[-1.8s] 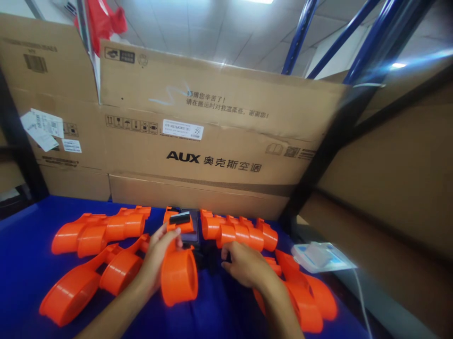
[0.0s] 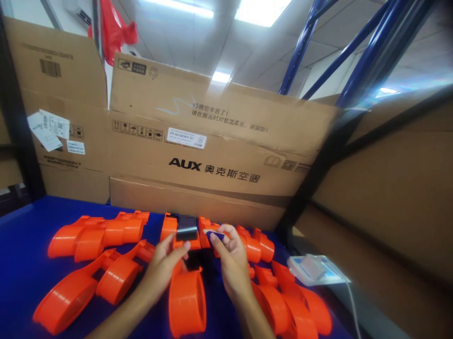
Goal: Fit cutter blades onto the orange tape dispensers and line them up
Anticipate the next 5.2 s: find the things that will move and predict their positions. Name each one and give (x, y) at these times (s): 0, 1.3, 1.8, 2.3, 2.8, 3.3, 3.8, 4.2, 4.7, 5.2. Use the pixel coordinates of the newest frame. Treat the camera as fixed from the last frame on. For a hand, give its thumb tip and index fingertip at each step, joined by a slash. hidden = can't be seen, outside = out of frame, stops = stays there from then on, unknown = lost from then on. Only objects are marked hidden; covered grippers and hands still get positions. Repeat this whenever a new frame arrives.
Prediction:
orange tape dispenser: (187, 290) (186, 291) (186, 290) (183, 291) (183, 291) (179, 291) (187, 301) (177, 303) (171, 283) (189, 311)
blue plastic piece: (215, 235) (216, 248) (206, 237) hidden hidden hidden (201, 254) (198, 254) (173, 229) (189, 247)
left hand: (190, 242)/(190, 238) (192, 244)/(191, 238) (191, 243)/(190, 237) (190, 242)/(189, 240) (191, 244)/(190, 241) (190, 241)/(190, 234) (203, 263)/(209, 242) (199, 251)/(207, 246) (172, 225)/(188, 231) (191, 244)/(202, 246)
right hand: (211, 233)/(217, 230) (214, 240)/(210, 245) (206, 239)/(211, 243) (203, 246)/(204, 254) (199, 248)/(204, 256) (203, 249)/(208, 252) (208, 242)/(203, 232) (202, 242)/(203, 240) (210, 289)/(202, 276) (217, 248)/(221, 246)

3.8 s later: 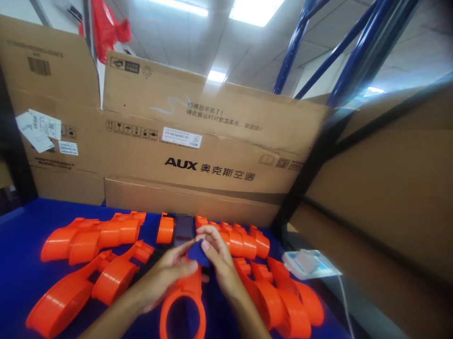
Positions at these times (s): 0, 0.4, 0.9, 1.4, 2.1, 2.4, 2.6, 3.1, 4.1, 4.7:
orange tape dispenser: (184, 299) (174, 301) (168, 283) (185, 308) (187, 293) (201, 266) (200, 263) (199, 262) (181, 239) (179, 239)
blue plastic piece: (197, 252) (194, 252) (169, 229) (186, 246) (178, 241) (181, 246) (179, 244) (179, 243) hidden hidden
left hand: (199, 262)/(205, 240) (195, 249)/(203, 244) (168, 224)/(185, 230) (187, 243)/(199, 244) (182, 240)/(191, 232) (180, 244)/(179, 228) (180, 242)/(176, 225) stops
right hand: (204, 241)/(200, 231) (198, 240)/(199, 239) (206, 286)/(199, 274) (213, 246)/(217, 244) (201, 238)/(200, 238) (205, 246)/(203, 231) (203, 247)/(203, 231) (201, 247)/(200, 232) (193, 258)/(196, 232) (192, 259)/(195, 232)

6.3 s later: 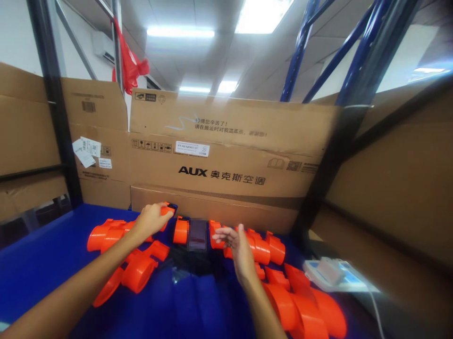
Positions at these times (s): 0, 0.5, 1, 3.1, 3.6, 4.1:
orange tape dispenser: (165, 215) (168, 225) stops
metal cutter blade: hidden hidden hidden hidden (196, 261) (209, 235)
left hand: (169, 211)/(168, 205) (178, 212)/(169, 219) (158, 227)/(165, 209) unknown
right hand: (241, 223)/(218, 234) (242, 224)/(221, 233) (243, 224)/(222, 231) (201, 274)/(198, 276) (202, 251)/(201, 258) (218, 228)/(218, 230)

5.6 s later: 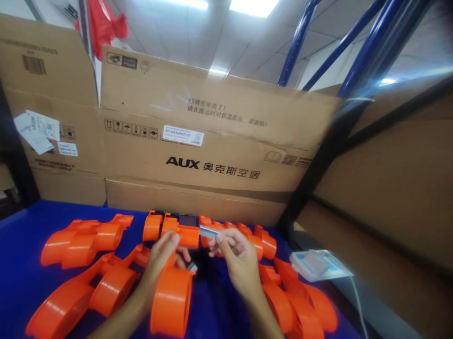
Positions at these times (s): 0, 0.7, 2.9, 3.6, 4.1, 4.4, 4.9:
orange tape dispenser: hidden (179, 294) (173, 284) (193, 297) (191, 299) (182, 296) (175, 294)
metal cutter blade: (209, 233) (203, 234) (184, 226) (200, 239) (196, 242) (188, 234) (182, 232)
right hand: (217, 234)/(217, 236) (211, 236)/(211, 241) (212, 249)/(213, 242) (208, 245)/(210, 238) (204, 248)/(203, 240) (214, 241)/(208, 230) (216, 265)/(225, 262)

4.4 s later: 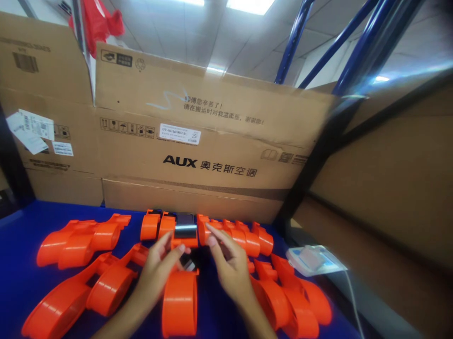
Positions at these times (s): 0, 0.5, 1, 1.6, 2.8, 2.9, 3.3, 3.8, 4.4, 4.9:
orange tape dispenser: (180, 292) (173, 291) (175, 290) (179, 294) (182, 298) (183, 299) stops
metal cutter blade: (185, 232) (179, 230) (179, 228) (184, 233) (187, 238) (188, 238) (190, 242) stops
blue plastic piece: hidden hidden hidden (207, 240) (209, 246) (207, 249) (205, 257) (205, 257) (205, 257) (201, 257)
left hand: (185, 242)/(186, 236) (180, 239)/(179, 240) (180, 237)/(180, 237) (186, 241)/(184, 234) (190, 246)/(190, 242) (191, 248)/(191, 244) (194, 252)/(192, 244) stops
right hand: (211, 237)/(205, 227) (214, 262)/(223, 259) (219, 241)/(218, 249) (212, 235)/(209, 232) (204, 246)/(209, 245) (203, 248)/(210, 256) (201, 251)/(211, 264) (200, 252)/(211, 270) (199, 254)/(207, 267) (201, 257)/(211, 273)

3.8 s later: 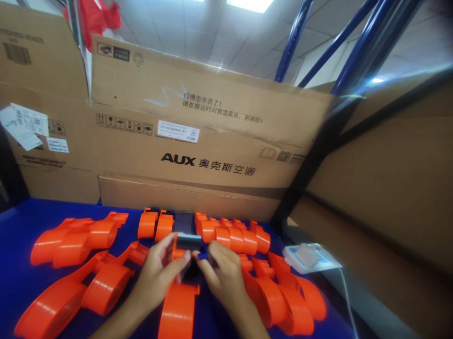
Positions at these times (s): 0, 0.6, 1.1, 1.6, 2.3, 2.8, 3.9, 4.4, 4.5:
orange tape dispenser: (178, 300) (179, 300) (178, 300) (178, 303) (176, 305) (179, 310) (152, 306) (181, 305) (180, 300)
blue plastic piece: (202, 255) (202, 256) (199, 255) (199, 258) (202, 249) (199, 260) hidden (179, 254) (174, 249)
left hand: (191, 250)/(189, 241) (192, 252)/(192, 244) (191, 251)/(190, 242) (192, 252)/(190, 243) (194, 250)/(190, 226) (195, 258)/(199, 239) (150, 230)/(175, 223) (184, 250)/(190, 232) (177, 243)/(185, 228)
right hand: (198, 251)/(208, 268) (197, 253)/(205, 265) (198, 256)/(208, 272) (199, 259)/(214, 274) (209, 237)/(201, 233) (201, 249)/(201, 245) (215, 274)/(207, 268) (221, 236)/(226, 236) (224, 234)/(225, 234)

